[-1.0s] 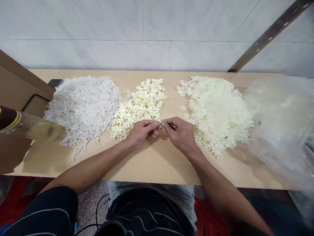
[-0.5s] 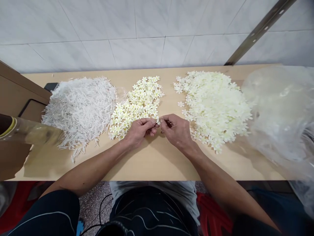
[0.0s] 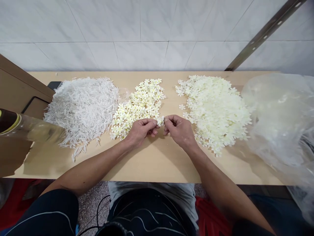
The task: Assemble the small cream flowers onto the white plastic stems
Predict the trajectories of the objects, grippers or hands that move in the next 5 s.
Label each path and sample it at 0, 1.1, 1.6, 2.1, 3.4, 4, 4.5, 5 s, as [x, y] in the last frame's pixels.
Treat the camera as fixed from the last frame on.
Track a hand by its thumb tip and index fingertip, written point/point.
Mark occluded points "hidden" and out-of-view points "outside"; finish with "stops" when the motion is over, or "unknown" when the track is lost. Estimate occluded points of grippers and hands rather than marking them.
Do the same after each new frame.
small cream flower: [160, 121] [158, 122] [159, 123] [160, 122] [159, 123] [158, 124] [160, 123] [170, 118]
right hand: [164, 119]/[164, 123] [161, 122]/[162, 123] [162, 122]/[160, 124] [164, 122]/[161, 124] [168, 119]/[169, 117] [163, 123]/[160, 124] [165, 123]/[163, 126] [172, 116]/[173, 123]

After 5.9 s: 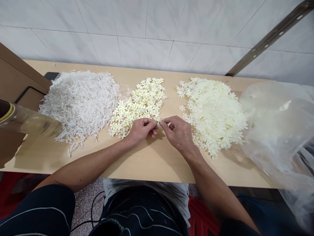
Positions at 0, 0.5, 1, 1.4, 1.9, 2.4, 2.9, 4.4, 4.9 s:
small cream flower: [158, 123] [159, 123] [159, 123] [159, 122] [159, 123] [158, 122] [159, 123] [161, 121] [165, 120]
right hand: [163, 122]/[162, 124] [164, 123]/[161, 127] [163, 122]/[160, 124] [162, 122]/[160, 122] [164, 123]/[160, 124] [162, 122]/[161, 122] [164, 124]/[161, 127] [166, 121]/[165, 124] [168, 118]/[167, 122]

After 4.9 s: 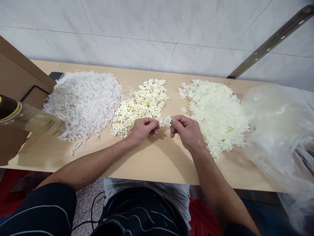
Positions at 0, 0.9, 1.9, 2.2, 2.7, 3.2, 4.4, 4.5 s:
small cream flower: [168, 121] [161, 123] [162, 124] [163, 124] [163, 123] [170, 121] [161, 124] [162, 124]
right hand: [171, 119]/[169, 123] [165, 124]/[164, 125] [167, 125]/[163, 126] [167, 124]/[163, 125] [169, 123]/[166, 124] [172, 120]/[171, 124] [165, 124]/[163, 125] [166, 123]/[164, 124]

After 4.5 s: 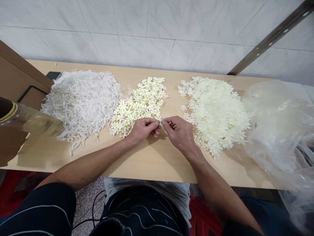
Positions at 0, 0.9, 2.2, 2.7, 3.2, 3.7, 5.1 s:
right hand: [165, 121]/[163, 122] [166, 122]/[164, 125] [168, 120]/[167, 123] [193, 116]/[191, 116] [162, 122]/[162, 122] [165, 122]/[163, 124] [163, 122]/[164, 121]

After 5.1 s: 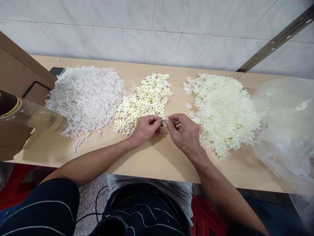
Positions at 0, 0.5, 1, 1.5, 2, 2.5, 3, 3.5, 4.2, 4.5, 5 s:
small cream flower: [164, 120] [166, 121] [183, 110] [195, 107] [186, 111] [177, 115] stops
left hand: [163, 120]/[164, 124] [164, 120]/[164, 125] [165, 121]/[164, 125] [187, 130]/[187, 131] [185, 113]/[180, 115] [179, 113]/[177, 117] stops
right hand: [168, 120]/[169, 119] [171, 120]/[169, 122] [189, 112]/[188, 113] [202, 110]/[199, 112] [194, 113]/[191, 115] [181, 116]/[178, 115] [181, 115]/[181, 113] [183, 115]/[179, 119] stops

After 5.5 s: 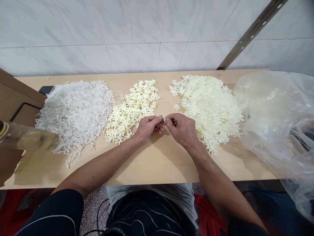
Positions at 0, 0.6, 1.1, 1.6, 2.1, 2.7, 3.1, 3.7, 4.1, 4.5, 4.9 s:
right hand: [169, 119]/[166, 121] [171, 114]/[170, 115] [165, 118]/[167, 121] [164, 118]/[167, 123] [167, 117]/[168, 124] [163, 119]/[165, 121] [164, 121]/[166, 125] [162, 120]/[163, 124] [163, 118]/[166, 121] [165, 116]/[166, 124] [162, 123]/[168, 127]

